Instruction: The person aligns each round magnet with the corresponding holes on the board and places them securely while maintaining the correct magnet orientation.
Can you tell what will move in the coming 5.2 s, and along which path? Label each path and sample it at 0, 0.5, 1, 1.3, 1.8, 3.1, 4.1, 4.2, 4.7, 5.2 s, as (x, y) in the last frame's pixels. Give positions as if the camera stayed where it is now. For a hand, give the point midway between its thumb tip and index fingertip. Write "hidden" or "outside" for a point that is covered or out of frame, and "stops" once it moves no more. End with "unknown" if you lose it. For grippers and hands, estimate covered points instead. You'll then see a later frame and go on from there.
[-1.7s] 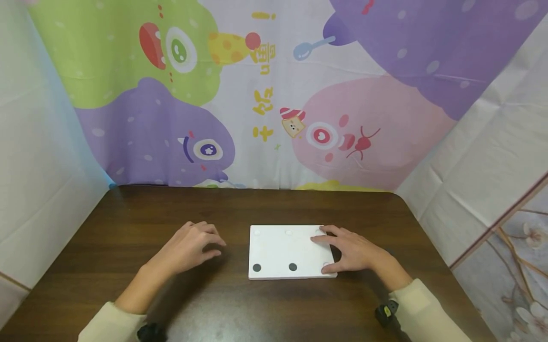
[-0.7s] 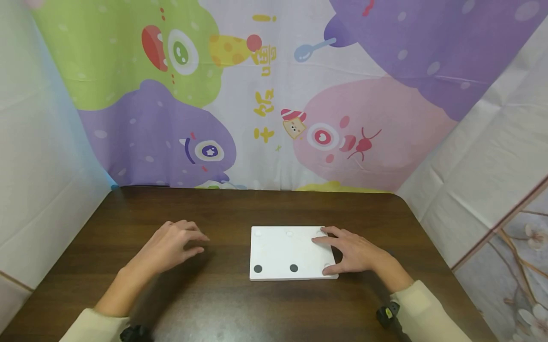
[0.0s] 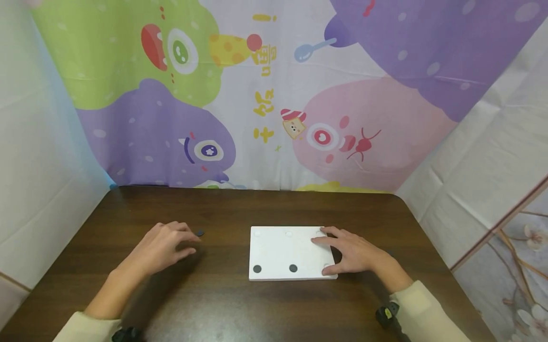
round black magnet: hidden hidden (182, 255) (182, 255) (182, 255) (184, 256) (188, 252) (187, 251) (190, 245) (193, 242)
left hand: (200, 244) (196, 247) (192, 253) (191, 255) (189, 255) (187, 256) (193, 251) (193, 250) (194, 245) (196, 243)

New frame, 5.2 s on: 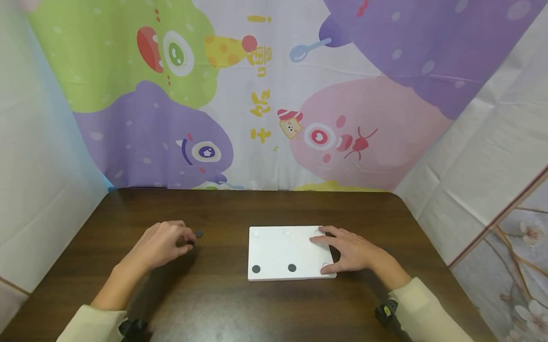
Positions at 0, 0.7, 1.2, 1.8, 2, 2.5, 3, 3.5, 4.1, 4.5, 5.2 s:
round black magnet: (192, 243) (198, 242) (204, 241) (211, 237) (214, 236) (220, 234) (225, 231) (231, 229) (238, 227) (242, 228) (249, 227)
left hand: (195, 244) (201, 241) (207, 240) (214, 236) (216, 235) (222, 232) (227, 231) (231, 228) (238, 227) (242, 226) (248, 226)

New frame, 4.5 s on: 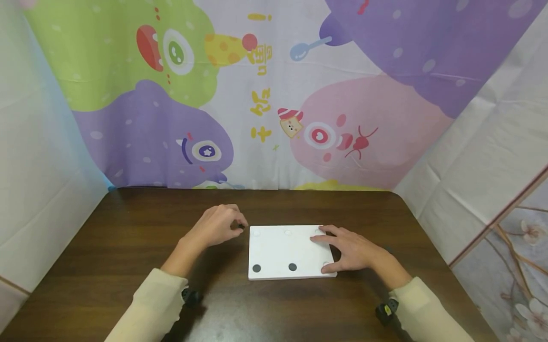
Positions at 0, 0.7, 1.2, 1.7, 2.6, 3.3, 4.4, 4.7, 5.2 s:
round black magnet: (242, 227) (250, 226) (253, 228) (254, 231) stops
left hand: (242, 225) (249, 226) (252, 227) (254, 230) (256, 232) (257, 232) (254, 230) (249, 228) (242, 228)

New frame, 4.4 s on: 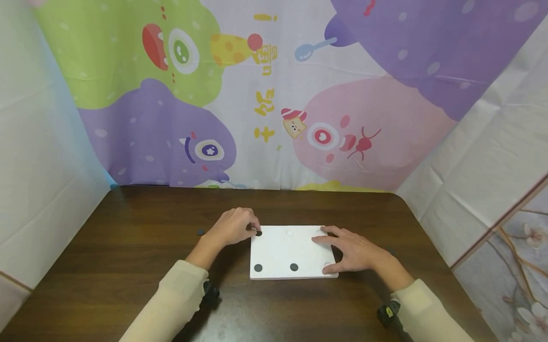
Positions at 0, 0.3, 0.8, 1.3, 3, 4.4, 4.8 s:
left hand: (255, 230) (251, 228) (244, 227) (236, 227) (211, 225) (207, 229) (207, 229)

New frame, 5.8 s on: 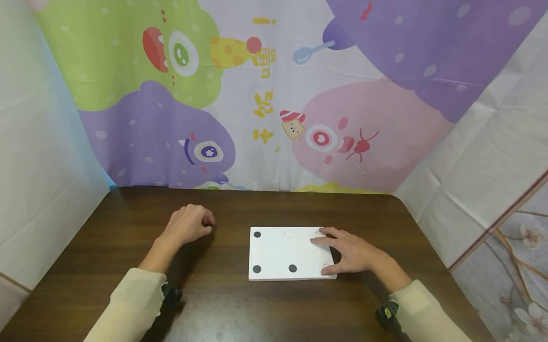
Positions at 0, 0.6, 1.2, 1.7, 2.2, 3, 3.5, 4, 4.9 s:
round black magnet: hidden hidden hidden (233, 226) (241, 225) (252, 225) (259, 224) (268, 223) (281, 224)
left hand: (213, 225) (217, 224) (225, 224) (231, 223) (240, 223) (252, 224) (259, 223) (266, 223) (279, 222)

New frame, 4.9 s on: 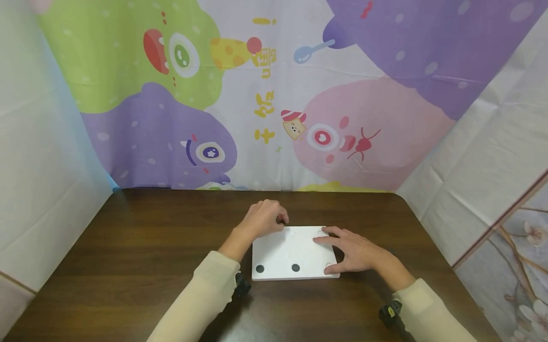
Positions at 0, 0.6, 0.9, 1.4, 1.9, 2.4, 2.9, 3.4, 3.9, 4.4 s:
round black magnet: (283, 223) (291, 224) (292, 226) (293, 229) (291, 232) stops
left hand: (282, 222) (289, 223) (290, 225) (291, 228) (289, 231) (289, 232) (290, 232) (290, 233) (289, 232) (288, 229)

